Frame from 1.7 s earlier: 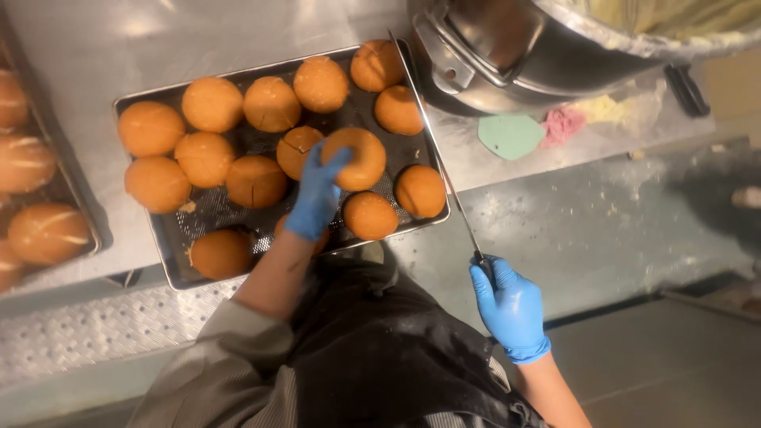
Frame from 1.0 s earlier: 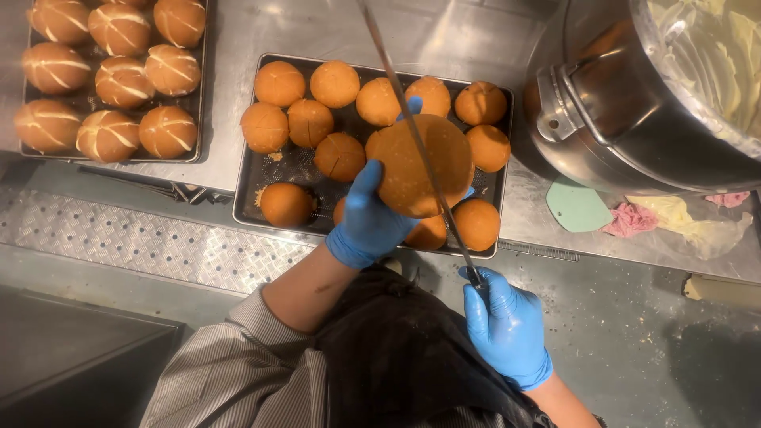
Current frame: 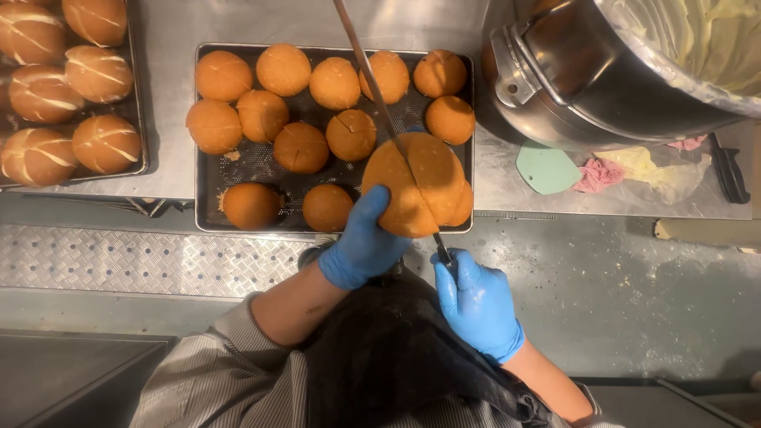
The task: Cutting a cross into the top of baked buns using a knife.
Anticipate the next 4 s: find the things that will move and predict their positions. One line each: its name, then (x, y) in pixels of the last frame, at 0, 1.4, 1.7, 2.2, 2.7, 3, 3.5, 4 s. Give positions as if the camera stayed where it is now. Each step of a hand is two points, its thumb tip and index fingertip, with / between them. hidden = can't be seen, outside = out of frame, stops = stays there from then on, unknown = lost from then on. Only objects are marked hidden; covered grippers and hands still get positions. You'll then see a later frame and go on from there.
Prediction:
long serrated knife: (395, 137) (375, 183) (406, 146) (391, 154) (364, 163) (349, 162) (329, 155) (278, 123)
round baked bun: (413, 184) (380, 193) (356, 171) (369, 173) (344, 176) (327, 172) (314, 176) (297, 150)
left hand: (377, 187)/(417, 159) (308, 157)/(387, 158) (292, 149)/(362, 125) (314, 170)/(361, 122) (291, 178)/(336, 111) (273, 174)/(331, 115) (244, 175)/(304, 115) (253, 161)/(285, 124)
right hand: (440, 270)/(444, 261) (449, 275)/(458, 265) (455, 278)/(457, 269) (444, 282)/(443, 272) (436, 288)/(439, 279) (427, 279)/(434, 274) (409, 271)/(417, 265) (360, 226)/(367, 212)

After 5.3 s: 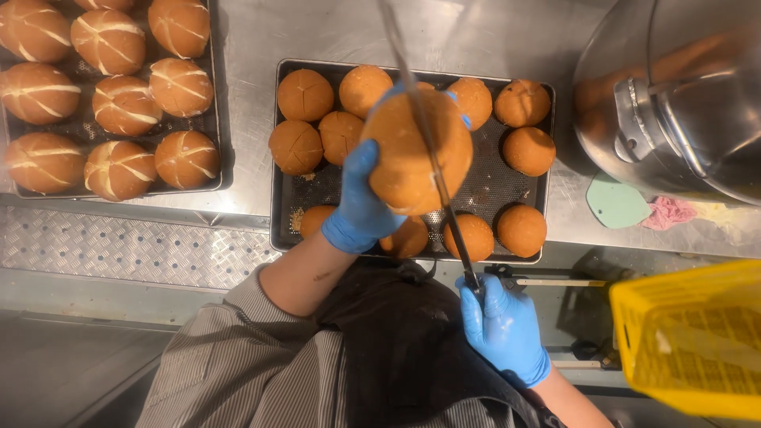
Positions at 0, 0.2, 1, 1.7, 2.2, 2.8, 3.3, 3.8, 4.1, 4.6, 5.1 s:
long serrated knife: (430, 152) (460, 148) (470, 149) (467, 163) (603, 181) (602, 191) (617, 195) (503, 169) (474, 183) (466, 194) (468, 180)
round baked bun: (417, 152) (464, 186) (507, 195) (496, 185) (513, 152) (477, 149) (500, 164) stops
round baked bun: (528, 151) (528, 151) (528, 151) (528, 151) (528, 151) (528, 151) (556, 152) (452, 216) (445, 244) (466, 236) (489, 225)
left hand: (364, 144)/(426, 103) (413, 174)/(466, 140) (450, 161)/(502, 149) (454, 183)/(461, 150) (495, 141)/(489, 114) (532, 151)/(501, 129) (573, 161)/(543, 130) (405, 215)/(461, 177) (411, 271)/(435, 174) (430, 249)/(473, 186) (460, 240)/(503, 188)
right hand: (464, 289)/(473, 277) (467, 279)/(474, 271) (489, 276)/(498, 270) (497, 281)/(488, 283) (579, 282)/(584, 281) (589, 303)/(592, 300) (592, 319)/(596, 312) (530, 306)/(524, 292) (511, 316)/(508, 298) (515, 326)/(513, 317) (516, 322)/(523, 316)

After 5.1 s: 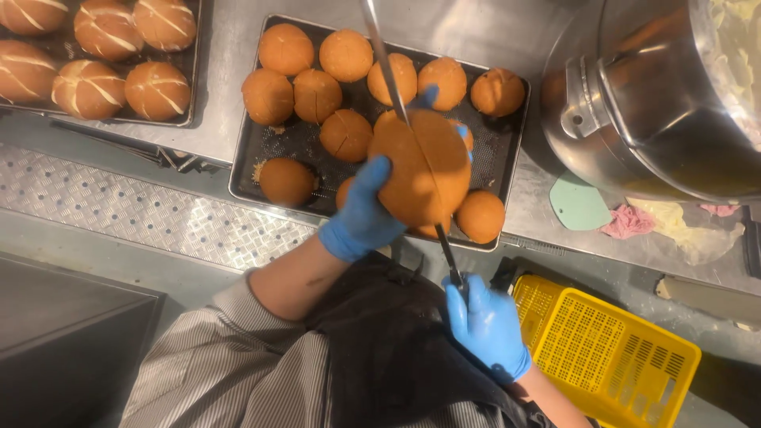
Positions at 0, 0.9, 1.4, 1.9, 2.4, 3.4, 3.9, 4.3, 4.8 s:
long serrated knife: (416, 143) (413, 144) (441, 143) (434, 147) (434, 141) (407, 142) (374, 148) (389, 103) (380, 53)
round baked bun: (420, 168) (434, 190) (416, 173) (430, 180) (442, 188) (428, 185) (384, 180) (328, 116) (318, 1)
left hand: (381, 165)/(437, 137) (396, 212)/(416, 154) (376, 146)/(433, 138) (390, 156)/(435, 135) (406, 166)/(450, 149) (378, 155)/(429, 141) (335, 141)/(398, 130) (279, 89)/(356, 69) outside
right hand: (449, 286)/(457, 281) (458, 280)/(456, 270) (467, 284)/(472, 274) (467, 284)/(471, 272) (461, 269)/(470, 266) (453, 272)/(461, 267) (449, 271)/(457, 258) (420, 246)/(424, 231) (383, 208)/(395, 199)

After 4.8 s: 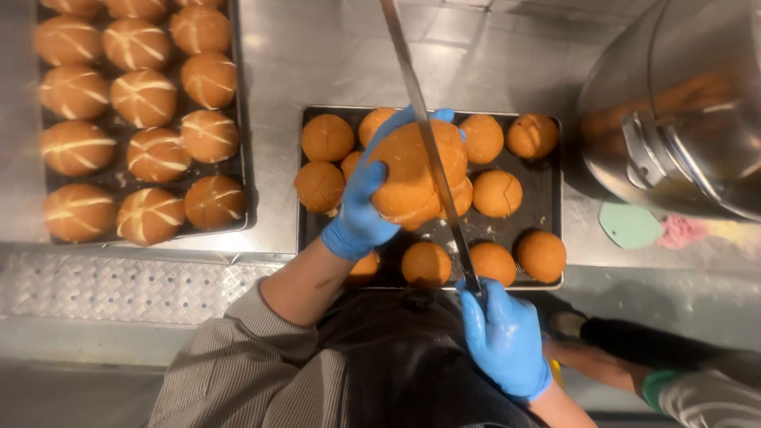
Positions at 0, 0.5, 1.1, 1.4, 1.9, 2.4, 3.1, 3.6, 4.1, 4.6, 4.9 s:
long serrated knife: (430, 149) (418, 133) (422, 129) (423, 130) (416, 122) (463, 144) (606, 199) (545, 172) (462, 196) (445, 177) (398, 201)
round baked bun: (416, 172) (396, 125) (424, 140) (433, 145) (436, 140) (478, 152) (548, 194) (538, 233) stops
round baked bun: (364, 265) (364, 265) (364, 265) (364, 265) (364, 265) (364, 265) (364, 265) (364, 265) (350, 245) (339, 270) (321, 306)
left hand: (378, 168)/(426, 112) (366, 121)/(418, 89) (386, 126)/(441, 97) (388, 132)/(445, 108) (383, 124)/(445, 99) (449, 157)/(456, 139) (553, 178)/(549, 165) (384, 212)/(358, 196) (355, 233)/(327, 232) (308, 262)/(323, 234) (258, 303)/(303, 240)
right hand: (462, 300)/(472, 289) (447, 276)/(456, 265) (445, 256)/(455, 253) (446, 256)/(458, 255) (449, 247)/(463, 246) (479, 260)/(471, 263) (620, 329)/(621, 320) (586, 306)/(583, 294) (531, 284)/(527, 271) (511, 274)/(506, 266) (489, 324)/(477, 307)

